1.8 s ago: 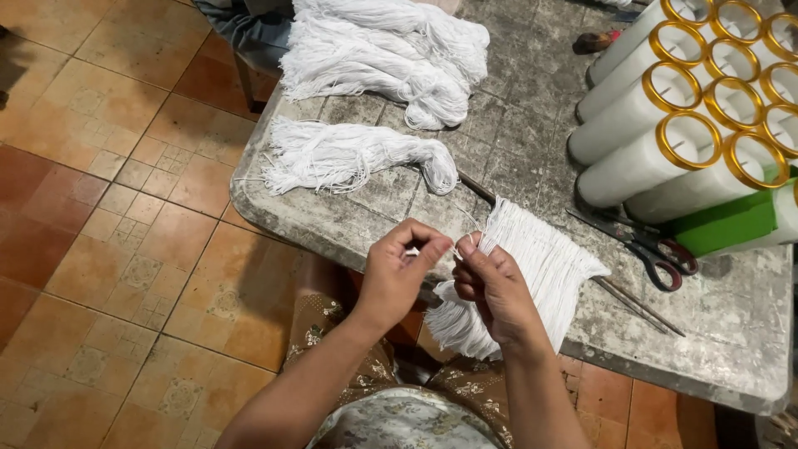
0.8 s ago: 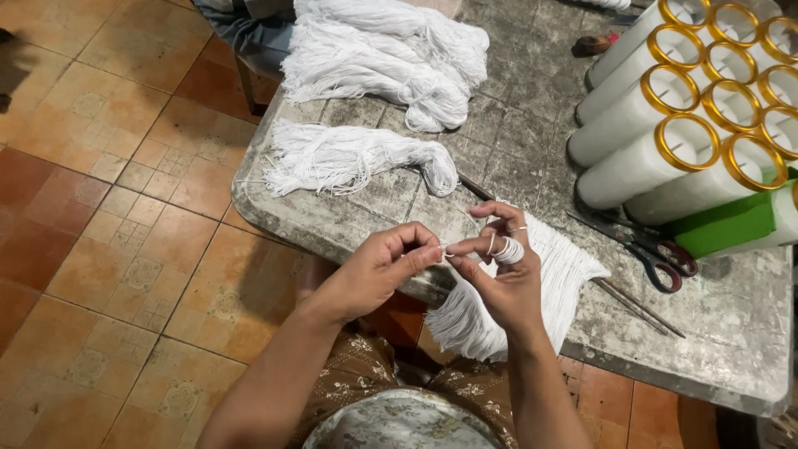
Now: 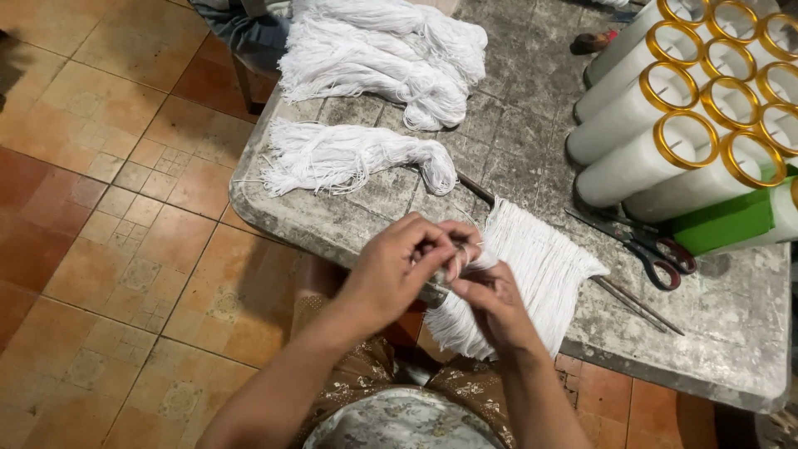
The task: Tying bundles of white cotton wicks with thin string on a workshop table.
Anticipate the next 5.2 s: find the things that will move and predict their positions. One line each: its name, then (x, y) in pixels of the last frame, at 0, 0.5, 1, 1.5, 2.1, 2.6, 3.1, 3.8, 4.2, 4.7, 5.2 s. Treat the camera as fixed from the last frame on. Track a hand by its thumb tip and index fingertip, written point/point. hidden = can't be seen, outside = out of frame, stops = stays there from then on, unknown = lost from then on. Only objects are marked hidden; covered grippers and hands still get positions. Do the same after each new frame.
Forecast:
wooden stick hung with white wicks: (537, 261) (537, 261) (537, 261) (537, 261) (537, 261) (537, 261) (537, 261) (516, 263) (576, 284) (466, 273) (446, 272)
small bunch of knotted wick loops: (478, 258) (484, 252) (487, 252) (474, 262) (475, 250) (457, 270) (486, 244) (701, 412) (637, 378) (608, 309) (602, 299)
left hand: (448, 254)/(445, 258) (475, 254)/(459, 240) (470, 261)/(460, 242) (468, 245)/(470, 241) (456, 270)/(467, 260) (426, 278)/(426, 202) (404, 269)/(418, 277) (469, 190)/(482, 176) (485, 220)/(517, 202) (355, 229)/(367, 210) (347, 231)/(354, 212)
right hand: (442, 284)/(436, 280) (515, 234)/(465, 213) (532, 232)/(478, 207) (507, 240)/(464, 212) (493, 234)/(453, 214) (476, 242)/(455, 246) (574, 225)/(553, 220) outside (648, 357)/(646, 356) (597, 308)/(611, 298) (590, 291)/(609, 283)

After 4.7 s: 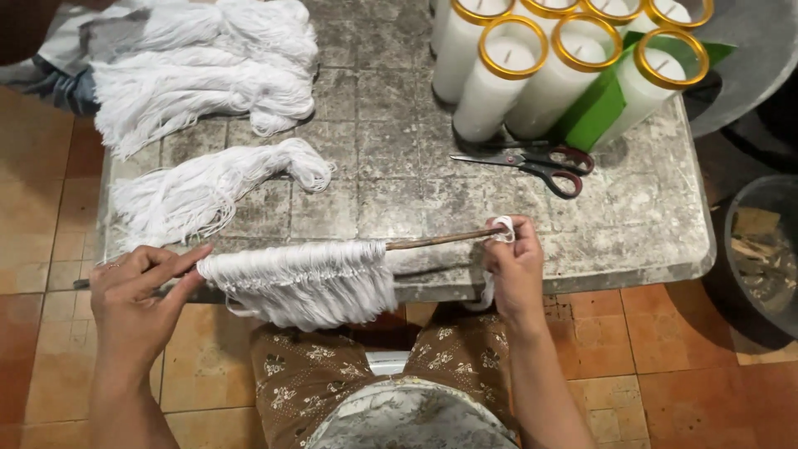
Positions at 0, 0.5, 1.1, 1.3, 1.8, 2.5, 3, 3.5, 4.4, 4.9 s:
wooden stick hung with white wicks: (312, 274) (300, 277) (347, 269) (369, 268) (426, 314) (407, 241) (378, 246) stops
small bunch of knotted wick loops: (496, 243) (485, 236) (520, 243) hidden hidden hidden hidden hidden hidden hidden
slim bundle of loose white wicks: (212, 185) (212, 185) (212, 185) (212, 185) (212, 185) (212, 185) (168, 202) stops
left hand: (201, 269)/(198, 247) (197, 273)/(190, 253) (279, 245)/(261, 233) (323, 234)/(305, 221) (360, 292)/(361, 269) (377, 181)/(379, 170) (237, 194)/(233, 163) (249, 211)/(246, 180) (259, 213)/(254, 182) (256, 213)/(253, 184)
right hand: (487, 246)/(495, 232) (472, 233)/(487, 218) (538, 244)/(563, 217) (450, 243)/(460, 204) (430, 261)/(424, 234) (452, 338)/(476, 309) (331, 253)/(324, 230) (342, 299)/(342, 284) (279, 227)/(288, 217) (271, 212)/(275, 206)

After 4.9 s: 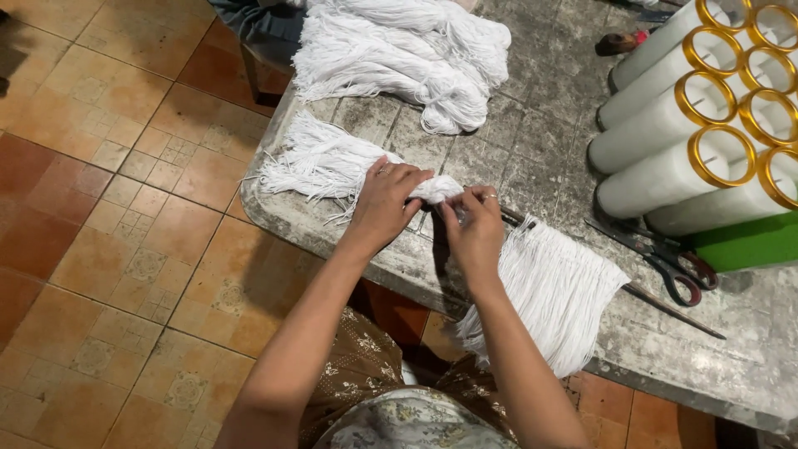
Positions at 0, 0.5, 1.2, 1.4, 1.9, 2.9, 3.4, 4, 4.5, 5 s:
single white wick string: hidden (548, 397) (492, 246) (427, 237) (419, 243) (491, 248) (445, 266) (444, 277) (501, 269) (494, 264)
left hand: (420, 203)/(434, 178) (413, 180)/(426, 147) (405, 221)/(411, 211) (370, 210)/(372, 203) (390, 248)/(393, 259) (442, 271)/(448, 278) (443, 266)/(443, 262) (470, 270)/(469, 263) (495, 335)/(492, 337) (484, 264)/(489, 263)
right hand: (442, 209)/(450, 207) outside (582, 247)/(591, 243) (481, 239)/(492, 232) (414, 225)/(419, 223) (555, 218)/(556, 223) (452, 278)/(462, 240) (459, 282)/(462, 270) (495, 263)/(500, 257) (497, 266)/(493, 269)

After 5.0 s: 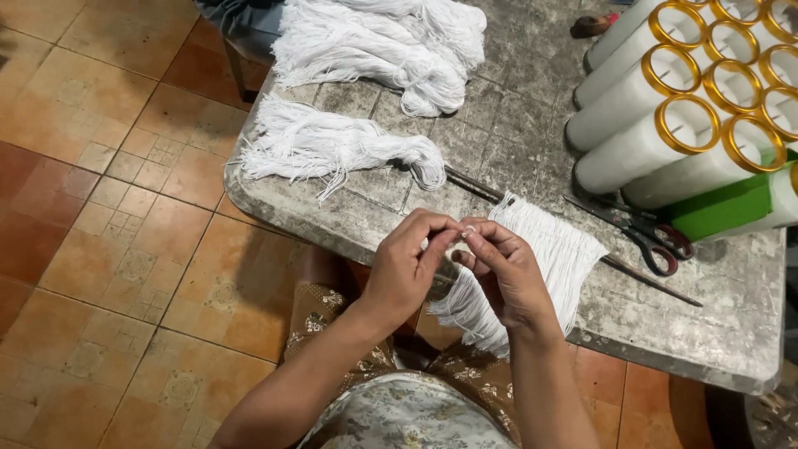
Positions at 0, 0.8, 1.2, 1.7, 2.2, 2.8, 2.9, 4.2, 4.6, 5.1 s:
single white wick string: (465, 232) (447, 244) (438, 235) (442, 246) (444, 241) (468, 239) (466, 239) (453, 195) (458, 222) (446, 239)
left hand: (453, 230)/(459, 230) (429, 231)/(434, 235) (421, 223)/(423, 230) (439, 251)/(434, 254) (417, 249)/(410, 248) (455, 263)/(448, 262) (456, 264)/(446, 264) (407, 183)/(408, 172) (412, 190)/(419, 179) (413, 192)/(415, 183)
right hand: (469, 235)/(466, 239) (471, 228)/(452, 234) (457, 240)/(451, 240) (441, 250)/(434, 244) (433, 263)/(430, 268) (507, 219)/(458, 199) (502, 221)/(457, 201) (431, 183)/(438, 187) (503, 184)/(487, 191) (432, 181)/(435, 171)

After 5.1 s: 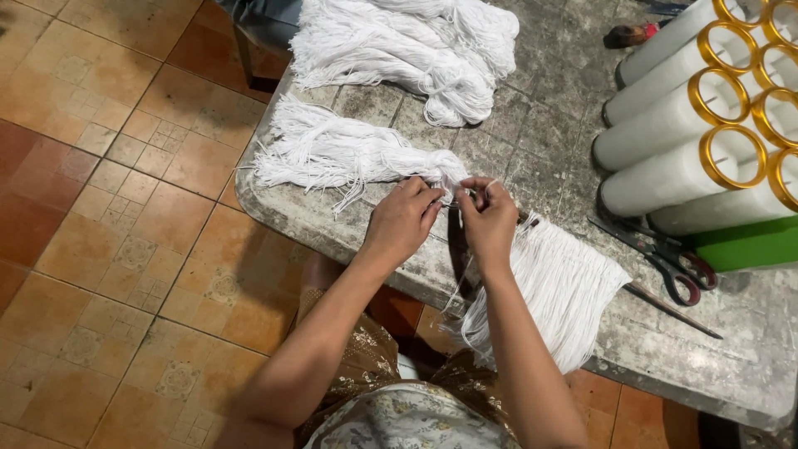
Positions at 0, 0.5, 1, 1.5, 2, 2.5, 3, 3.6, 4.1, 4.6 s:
single white wick string: (470, 258) (468, 266) (503, 262) (555, 256) (492, 243) (448, 235) (452, 227) (449, 227) (449, 225) (532, 252)
single white wick string: hidden hidden (465, 239) (503, 278) (477, 256) (413, 232) (411, 230) (405, 228) (404, 230) (486, 264)
left hand: (438, 208)/(440, 198) (438, 205)/(442, 197) (432, 196)/(438, 189) (492, 284)/(514, 268) (372, 228)/(373, 217) (375, 231)/(372, 229) (385, 230)/(378, 231) (375, 223)/(368, 224) (370, 238)/(361, 237) (486, 291)/(501, 268)
right hand: (457, 196)/(462, 187) (453, 211)/(460, 206) (482, 287)/(485, 279) (508, 267)/(515, 260) (588, 241)/(593, 259) (425, 241)/(424, 235) (425, 241)/(430, 231) (420, 242)/(429, 233) (413, 246)/(425, 231) (476, 246)/(484, 245)

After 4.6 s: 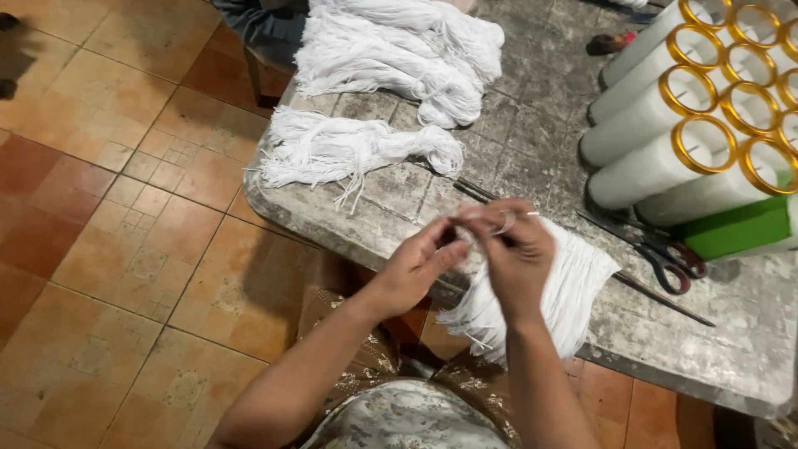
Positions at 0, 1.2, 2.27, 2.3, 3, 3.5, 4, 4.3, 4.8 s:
single white wick string: (506, 222) (480, 228) (491, 237) (491, 237) (486, 233) stops
single white wick string: (465, 234) (456, 241) (475, 241) (475, 241) (473, 242) (468, 239) (455, 245) (451, 241) (472, 249)
left hand: (465, 258)/(479, 239) (466, 260)/(466, 249) (468, 237)/(463, 236) (468, 238)/(465, 238) (463, 243)/(460, 238) (466, 246)/(464, 244) (444, 227)/(440, 234) (440, 224)/(439, 234) (465, 255)/(462, 256)
right hand: (456, 219)/(463, 218) (449, 243)/(458, 231) (474, 245)/(476, 247) (475, 244)/(476, 246) (479, 239)/(480, 243) (478, 232)/(474, 241) (472, 242)/(468, 246) (468, 241)/(461, 245) (484, 246)/(463, 240)

